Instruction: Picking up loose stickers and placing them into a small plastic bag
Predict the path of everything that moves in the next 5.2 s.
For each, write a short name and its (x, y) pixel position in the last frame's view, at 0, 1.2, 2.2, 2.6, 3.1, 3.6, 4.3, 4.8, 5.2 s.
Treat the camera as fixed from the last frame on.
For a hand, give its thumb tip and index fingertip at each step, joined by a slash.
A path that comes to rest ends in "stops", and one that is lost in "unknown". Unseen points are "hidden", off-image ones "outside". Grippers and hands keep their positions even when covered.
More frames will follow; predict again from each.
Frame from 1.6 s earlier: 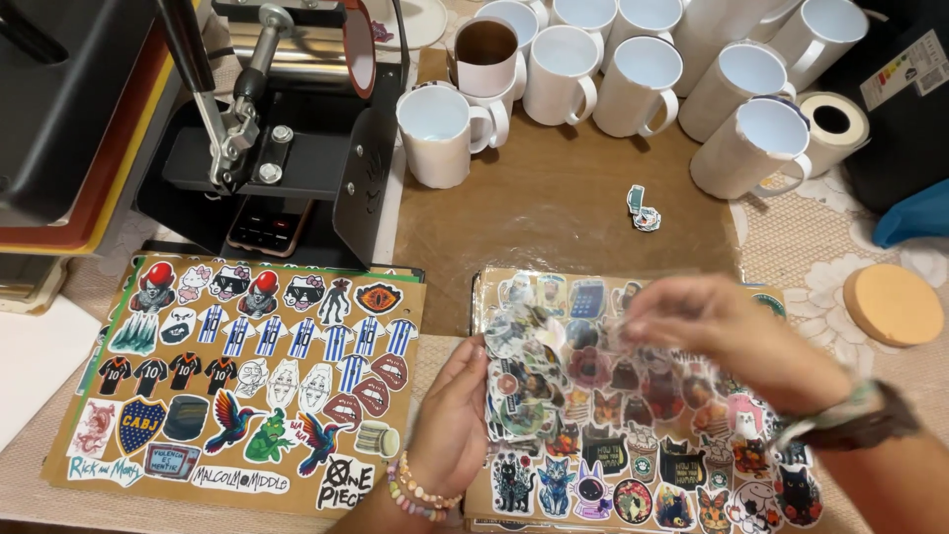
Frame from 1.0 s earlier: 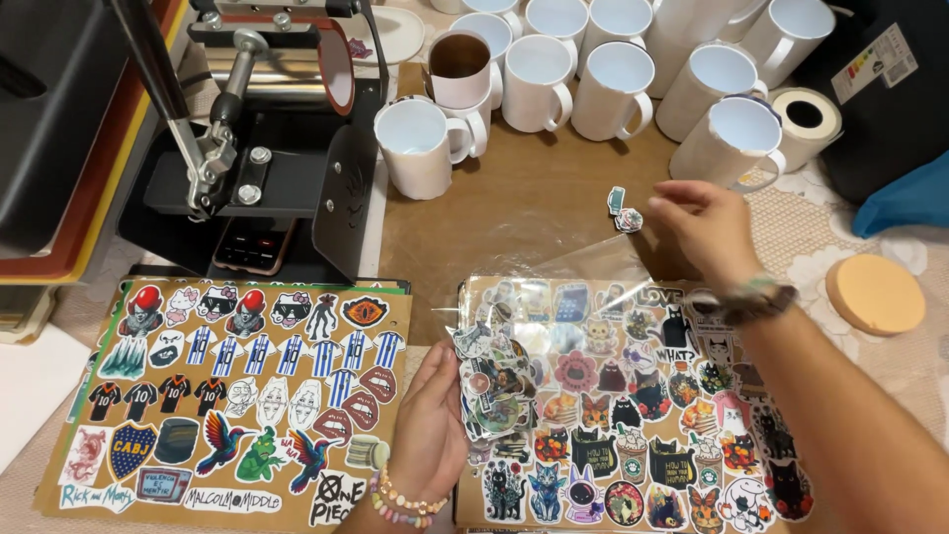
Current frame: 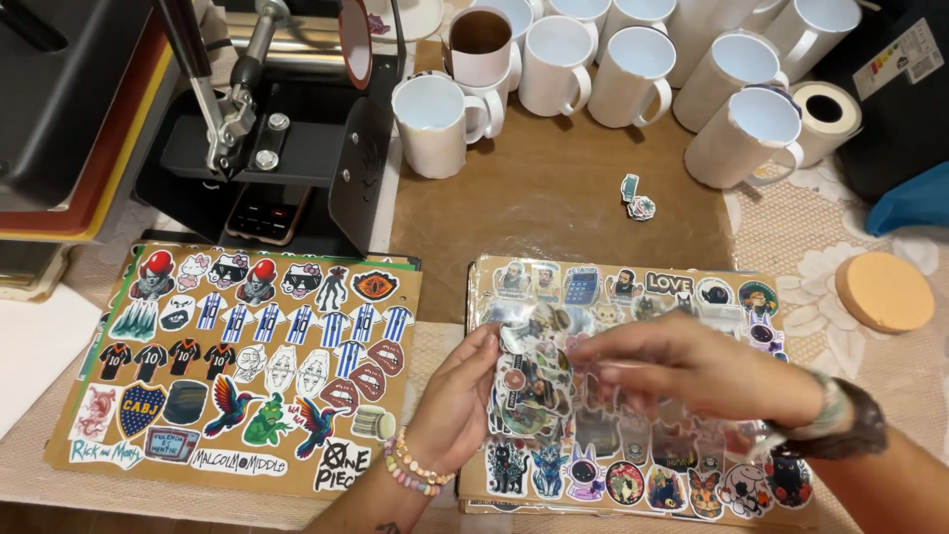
clear plastic bag full of stickers: (556, 378) (554, 374) (560, 351) (566, 354) (574, 382) (579, 395) stops
left hand: (494, 344)/(504, 323) (494, 342)/(507, 324) (510, 363)/(499, 319) (510, 360)/(497, 321) (520, 367)/(513, 327) (540, 384)/(541, 339) (535, 380)/(541, 341) (540, 383)/(552, 341) (538, 382)/(549, 334)
right hand: (607, 376)/(568, 359) (545, 367)/(550, 366) (728, 228)/(653, 246) (699, 313)/(714, 296) (685, 360)/(641, 350) (568, 365)/(544, 316) (582, 402)/(559, 398) (550, 380)/(528, 357) (540, 372)/(529, 343)

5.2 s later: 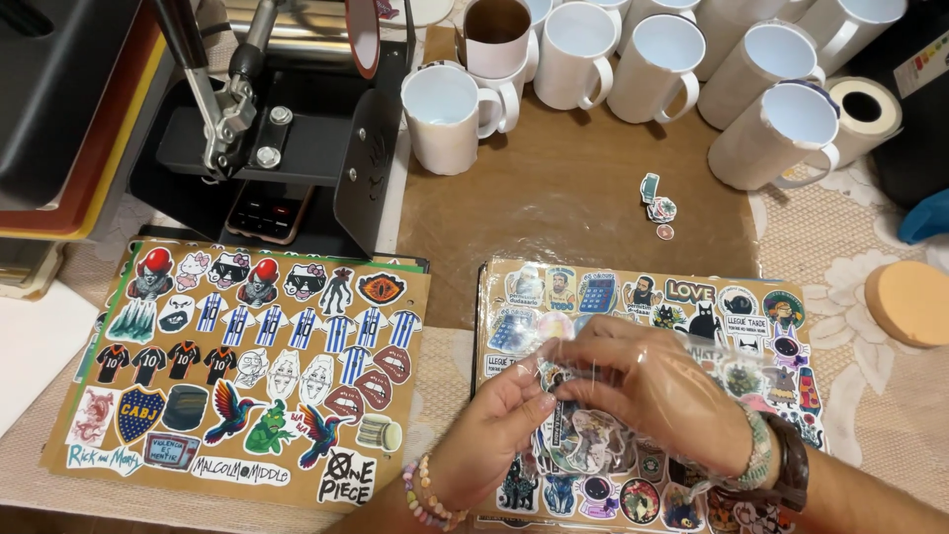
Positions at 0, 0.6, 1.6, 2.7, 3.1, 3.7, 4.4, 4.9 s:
clear plastic bag full of stickers: (601, 415) (601, 415) (602, 415) (599, 380) (604, 376) (607, 370) (759, 334) (876, 276)
left hand: (556, 398)/(567, 345) (552, 397)/(548, 339) (556, 400)/(560, 350) (533, 379)/(527, 337) (531, 379)/(529, 333) (531, 375)/(527, 330) (495, 431)/(495, 395) (524, 525)/(532, 454)
right hand: (560, 390)/(548, 357) (561, 385)/(551, 373) (569, 382)/(548, 361) (785, 314)/(786, 307) (636, 225)/(645, 222) (853, 289)/(709, 294) (899, 305)/(928, 287) outside

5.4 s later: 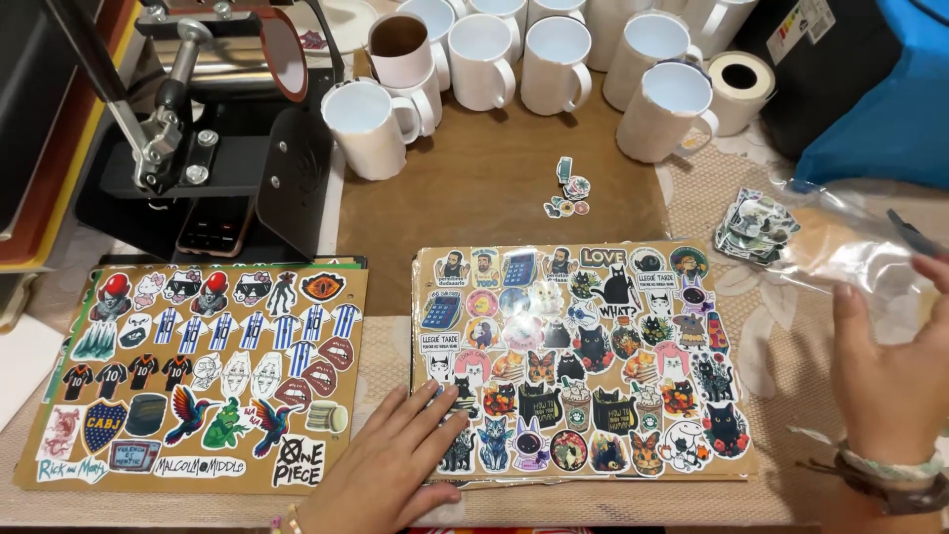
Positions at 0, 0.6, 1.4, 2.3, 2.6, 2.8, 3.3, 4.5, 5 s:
stack of cardboard sheets with cat stickers: (575, 356) (575, 356) (572, 354) (552, 344) (591, 328) (592, 291) (583, 324) hidden (569, 331)
left hand: (464, 494)/(465, 416) (463, 433)/(469, 393) (534, 490)/(534, 436) (410, 364)/(431, 370) (453, 382)/(448, 350) (460, 287)/(450, 246) (438, 351)/(430, 265) unknown
right hand: (841, 284)/(901, 260) outside (738, 394)/(741, 352) unknown

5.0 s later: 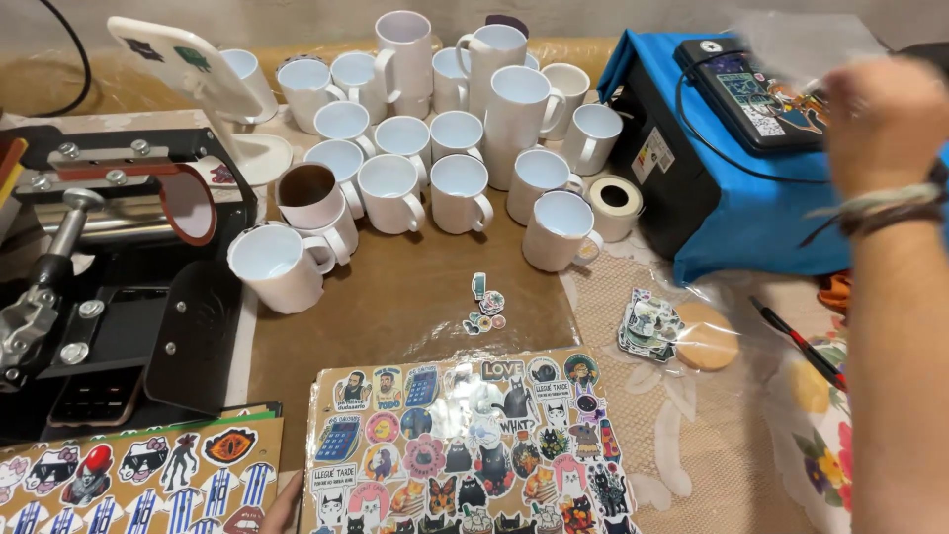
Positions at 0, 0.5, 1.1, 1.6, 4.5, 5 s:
clear plastic bag full of stickers: (670, 329) (670, 329) hidden hidden (630, 283) (619, 288)
small clear plastic bag: (808, 52) (586, 258) outside outside hidden (805, 532)
cardboard sheet with jersey and cartoon stickers: (148, 497) (148, 497) (221, 521) outside stops
right hand: (835, 81)/(832, 84) (587, 306)/(581, 253) outside outside (598, 305)/(594, 305) (671, 398)/(666, 379)

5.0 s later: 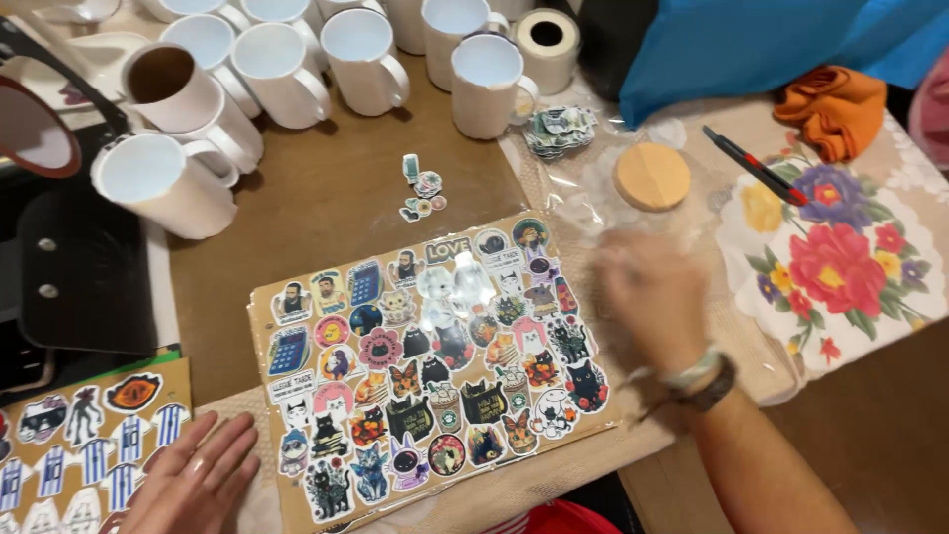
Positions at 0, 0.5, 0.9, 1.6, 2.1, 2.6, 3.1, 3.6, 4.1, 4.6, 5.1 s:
small clear plastic bag: (749, 349) (753, 279) (738, 167) (283, 318) (338, 261) (296, 351) (202, 465) (136, 411) (177, 362) (180, 360) (181, 382)
round wooden lid: (652, 177) (652, 177) (725, 261) (544, 494) (544, 494) (544, 494) (544, 494) (544, 494) (544, 494) hidden hidden
left hand: (190, 470)/(206, 419) (169, 480)/(181, 423) (291, 399)/(279, 341) (312, 269)/(305, 254) (276, 292)/(271, 267) (210, 291)/(190, 286) (227, 347)/(223, 331) (131, 246)/(112, 328) (140, 271)/(185, 211) (138, 322)/(196, 257) (131, 337)/(192, 282)
right hand: (619, 251)/(614, 233) (754, 211)/(770, 213) (736, 104)/(741, 96) (384, 173)/(383, 156) (464, 142)/(476, 134) (454, 384)/(444, 356) (283, 424)/(230, 359) (225, 360)/(215, 310) (386, 192)/(388, 166) (396, 174)/(415, 175) (388, 214)/(408, 183)

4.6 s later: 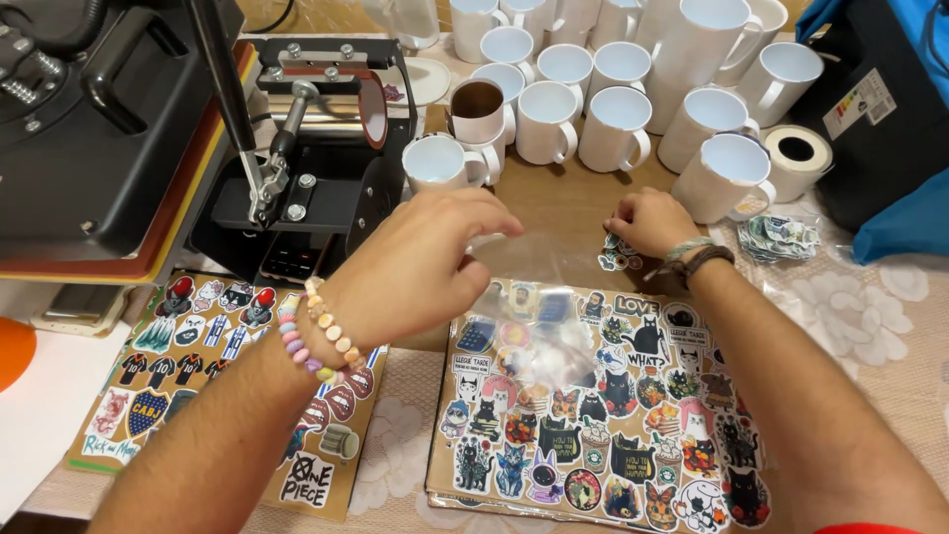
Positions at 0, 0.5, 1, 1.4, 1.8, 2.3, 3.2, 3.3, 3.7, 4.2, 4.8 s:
small clear plastic bag: (531, 304) (525, 319) (519, 323) (517, 329) (515, 332) (517, 332) (522, 314) (522, 314) (533, 321) (524, 296) (505, 290)
small bunch of loose stickers: (617, 249) (609, 251) (613, 249) (613, 257) (616, 259) (617, 255) (624, 226) (629, 209) (543, 254) (524, 312) (505, 310)
left hand: (468, 266)/(517, 235) (459, 275)/(506, 251) (445, 277)/(497, 254) (441, 274)/(492, 250) (438, 277)/(489, 254) (443, 277)/(493, 254) (457, 272)/(508, 236) (463, 268)/(505, 242) (496, 263)/(540, 227) (464, 249)/(509, 202) (449, 252)/(494, 203)
right hand: (605, 223)/(620, 229) (589, 254)/(612, 234) (599, 266)/(623, 232) (587, 246)/(621, 247) (585, 249)/(608, 247) (604, 271)/(625, 233) (610, 239)/(619, 230) (613, 224)/(618, 201) (528, 280)/(536, 258) (599, 223)/(603, 199) (582, 264)/(590, 248)

